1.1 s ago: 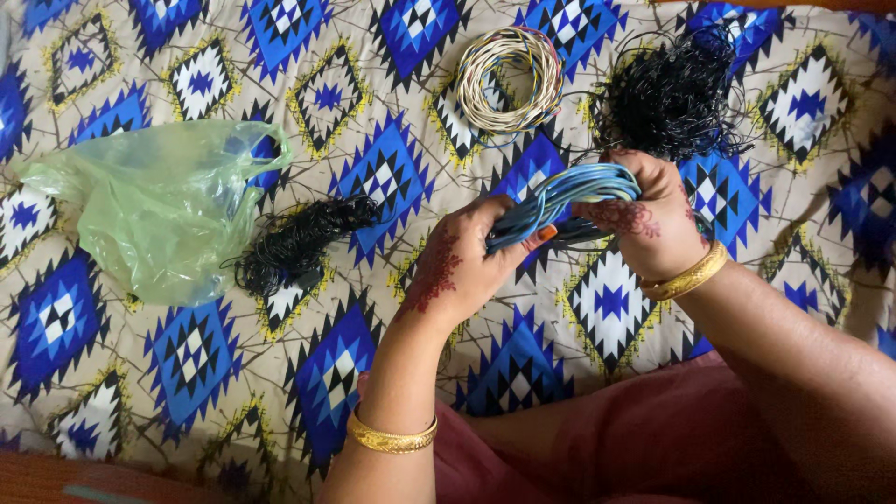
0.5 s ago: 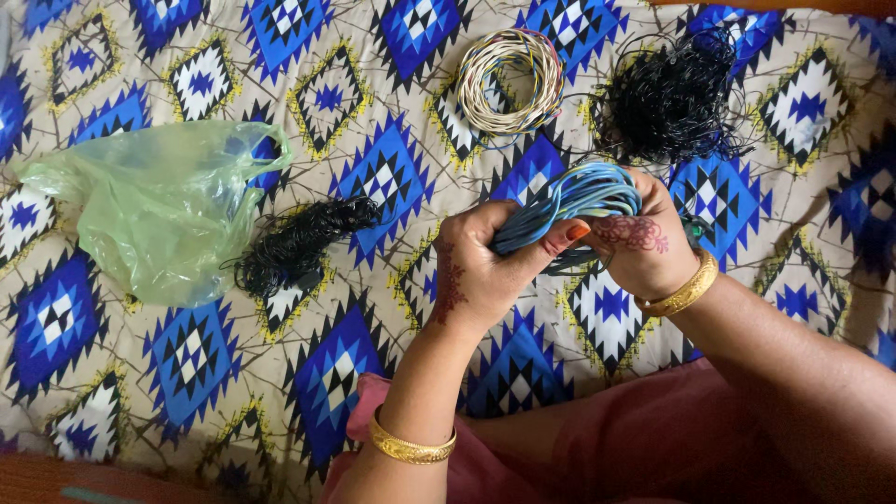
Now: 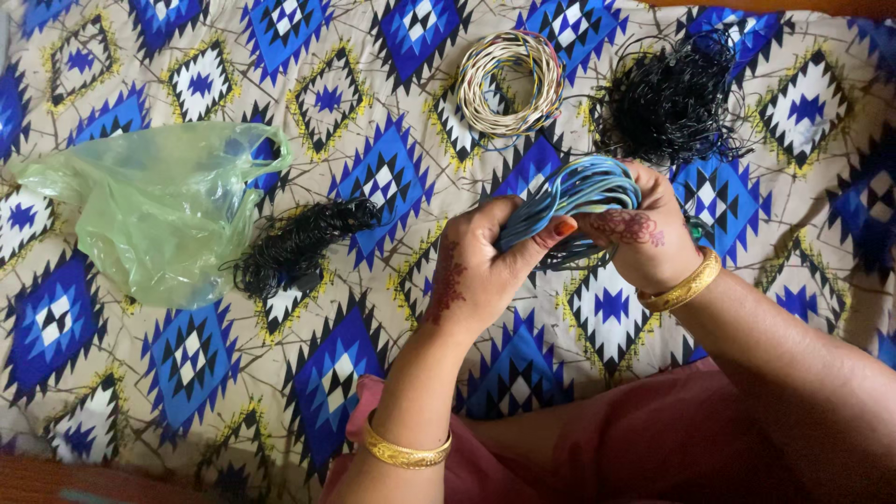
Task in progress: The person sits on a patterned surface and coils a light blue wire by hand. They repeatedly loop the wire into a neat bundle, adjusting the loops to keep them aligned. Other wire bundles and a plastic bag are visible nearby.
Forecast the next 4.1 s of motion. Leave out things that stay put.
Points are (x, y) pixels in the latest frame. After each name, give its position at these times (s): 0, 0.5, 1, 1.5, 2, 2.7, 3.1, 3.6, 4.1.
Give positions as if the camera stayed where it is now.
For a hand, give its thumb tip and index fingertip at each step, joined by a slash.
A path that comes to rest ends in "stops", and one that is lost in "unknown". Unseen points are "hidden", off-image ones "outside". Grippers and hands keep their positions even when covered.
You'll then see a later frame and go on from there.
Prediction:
light blue wire coil: (570, 206) (573, 193) (558, 201) (342, 174) (441, 188) (546, 246) (541, 251) (516, 225) (521, 237)
left hand: (568, 223)/(543, 225) (559, 243)/(549, 253) (546, 220)/(543, 254) (257, 166)/(306, 194) (479, 186)/(481, 203) (578, 258)/(573, 264) (534, 239)/(544, 259) (490, 200)/(509, 223) (492, 208)/(510, 218)
right hand: (600, 211)/(591, 199) (586, 206)/(587, 194) (561, 221)/(562, 178) (596, 177)/(590, 173) (535, 296)/(517, 286) (556, 234)/(573, 197) (579, 201)/(546, 184) (590, 168)/(575, 158) (543, 228)/(549, 159)

